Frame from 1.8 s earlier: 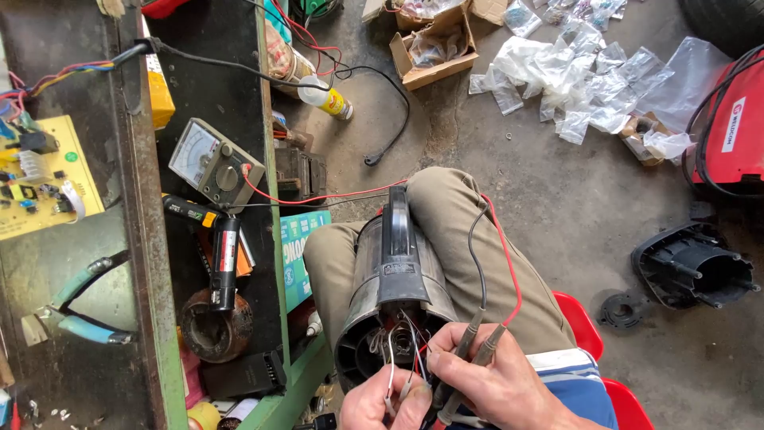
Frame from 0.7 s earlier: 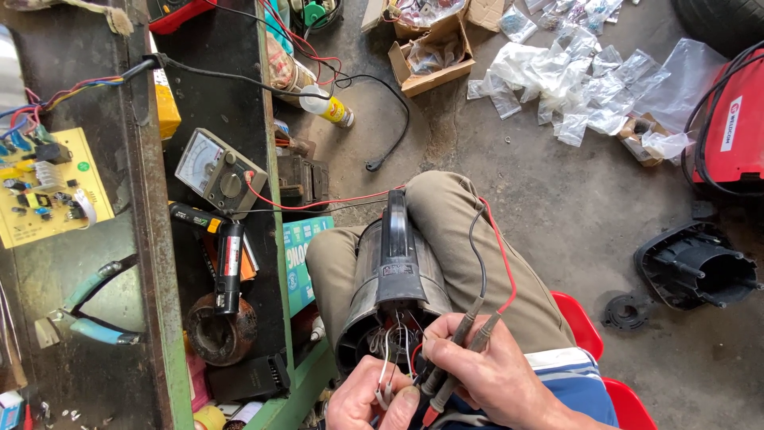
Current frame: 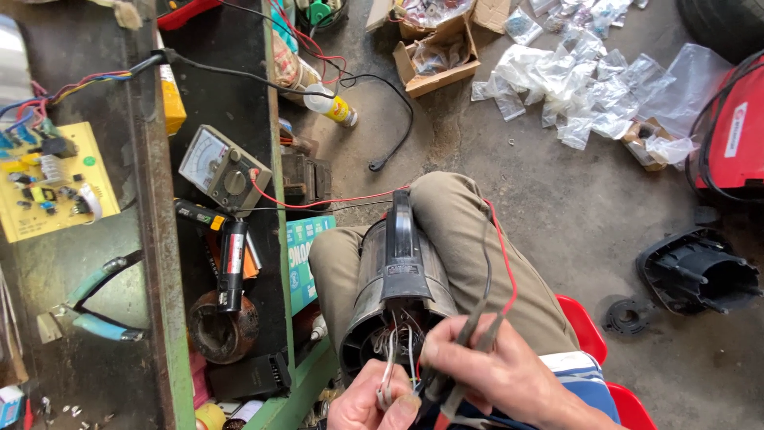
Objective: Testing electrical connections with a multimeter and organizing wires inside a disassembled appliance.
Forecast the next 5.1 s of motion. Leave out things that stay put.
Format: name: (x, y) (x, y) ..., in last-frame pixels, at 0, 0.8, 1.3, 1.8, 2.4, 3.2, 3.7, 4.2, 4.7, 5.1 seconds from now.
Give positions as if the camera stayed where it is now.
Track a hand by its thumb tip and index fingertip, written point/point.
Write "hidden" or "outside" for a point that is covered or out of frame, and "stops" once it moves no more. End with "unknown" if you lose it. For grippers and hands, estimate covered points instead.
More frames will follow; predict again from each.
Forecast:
red multimeter probe: (470, 370) (478, 365) (486, 365) (456, 365) (460, 352) (540, 418) outside outside (459, 422) (455, 423)
black multimeter probe: (457, 346) (466, 345) (473, 349) (440, 343) (447, 336) (511, 411) outside (467, 428) (471, 416) (464, 418)
left hand: (419, 393)/(410, 413) (418, 385)/(417, 386) (398, 381)/(392, 363) (399, 381)/(402, 372) (405, 384)/(405, 383) (414, 401)/(401, 384) (426, 403)/(436, 405) (428, 410)/(436, 409) (427, 399)/(433, 401) (426, 396)/(433, 403)
right hand: (423, 349)/(427, 367) (431, 342)/(432, 361) (439, 343)/(443, 363) (402, 360)/(396, 369) (419, 327)/(426, 343) (550, 426)/(519, 424) outside outside (479, 426)/(461, 429) outside/(455, 428)

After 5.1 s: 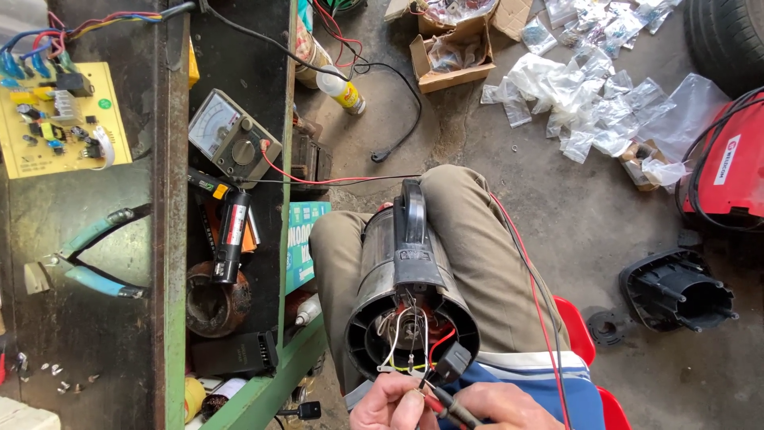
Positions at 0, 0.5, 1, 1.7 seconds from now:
black multimeter probe: (458, 410) (474, 398) (582, 418) (657, 416)
left hand: (421, 386)/(427, 394) (405, 389)/(417, 399) (386, 388)/(395, 392) (397, 385)/(404, 395)
right hand: (463, 424)/(448, 419) outside/(481, 420) (548, 401)/(541, 424) (626, 411)/(619, 393)

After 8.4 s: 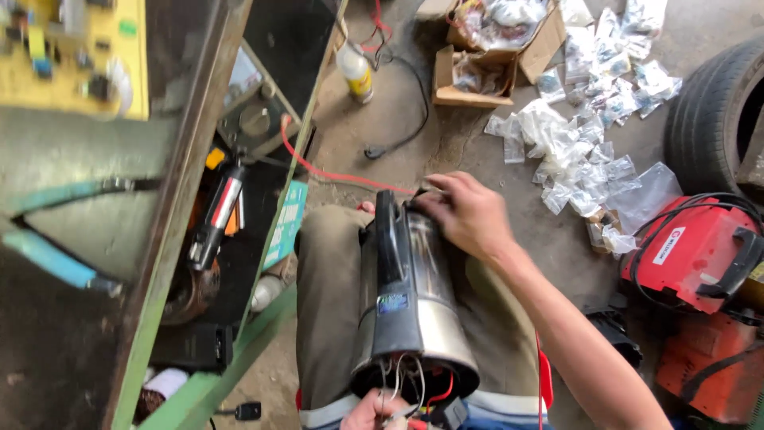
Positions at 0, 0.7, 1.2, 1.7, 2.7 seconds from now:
bunch of internal appliance wires: (403, 382) (411, 379) (412, 368) (410, 366) (408, 375)
right hand: (427, 206)/(431, 185) outside/(398, 425) outside outside/(396, 428) (423, 429)/outside

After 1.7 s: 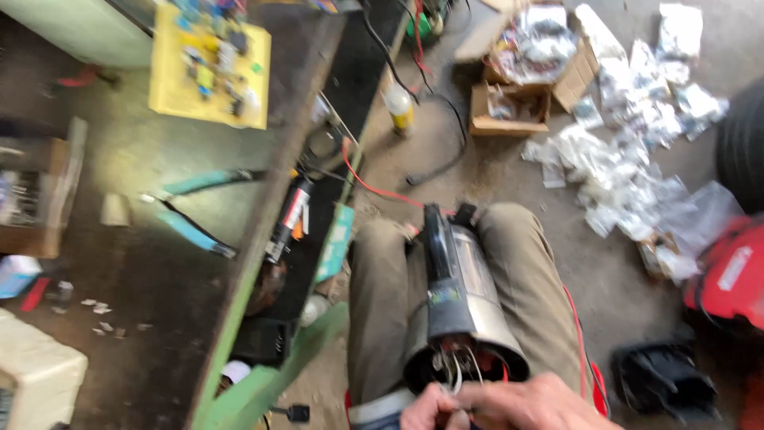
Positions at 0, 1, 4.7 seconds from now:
steel blender jug with black handle: (457, 305) (457, 307) (469, 318)
bunch of internal appliance wires: (460, 368) (458, 374) (481, 394)
left hand: (453, 407)/(462, 409) (460, 422)/(457, 427) outside/(466, 427)
right hand: (498, 409)/(453, 395) (478, 405)/(450, 418) (457, 204)/(448, 208)

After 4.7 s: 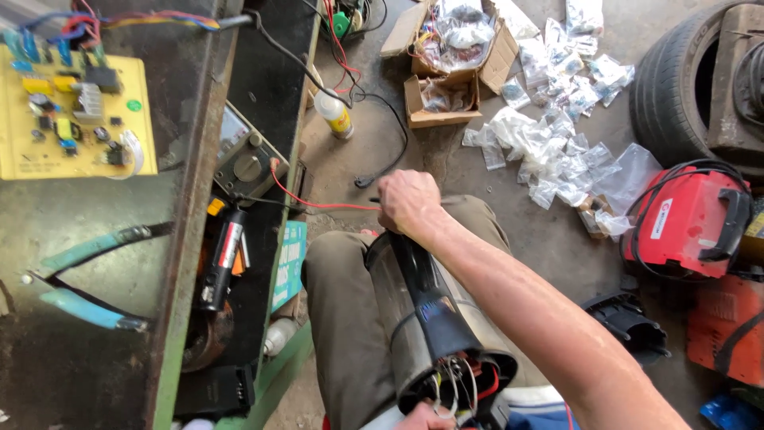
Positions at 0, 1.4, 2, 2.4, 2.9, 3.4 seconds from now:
black multimeter probe: (394, 201) outside (465, 413) (467, 410) (468, 414) (477, 412)
bunch of internal appliance wires: (454, 387) (446, 379) (444, 377) stops
left hand: (457, 424)/(444, 424) (455, 423)/outside unknown
right hand: (399, 204)/(391, 209) outside/(475, 421) (471, 413)/(461, 399) (473, 414)/(462, 397) (467, 425)/(463, 404) (464, 418)/(465, 403)

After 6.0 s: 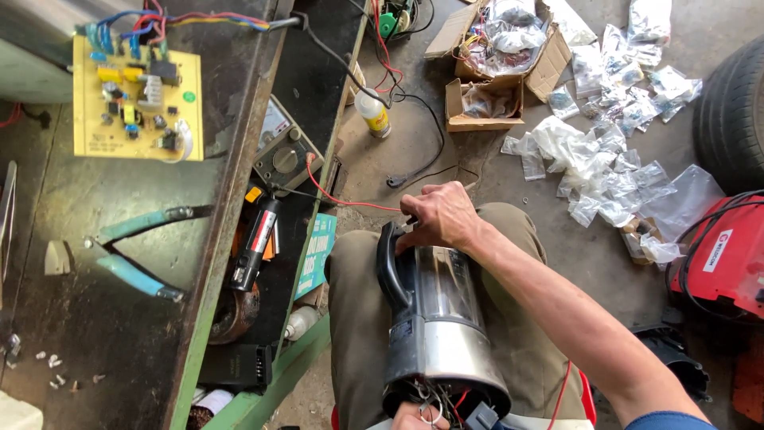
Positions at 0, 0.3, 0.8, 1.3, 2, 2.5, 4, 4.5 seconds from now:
black multimeter probe: (430, 209) (437, 262) outside (460, 425) (439, 272) (430, 209) (437, 201) (437, 199)
bunch of internal appliance wires: hidden (438, 392) (430, 396) (435, 393) (451, 384) (451, 383) (465, 380) (463, 382)
right hand: (395, 254)/(416, 214) (418, 252)/(422, 196) outside/(453, 417) outside/(453, 415) (419, 262)/(467, 242) (379, 237)/(417, 210) (419, 221)/(425, 205) (427, 200)/(420, 199)

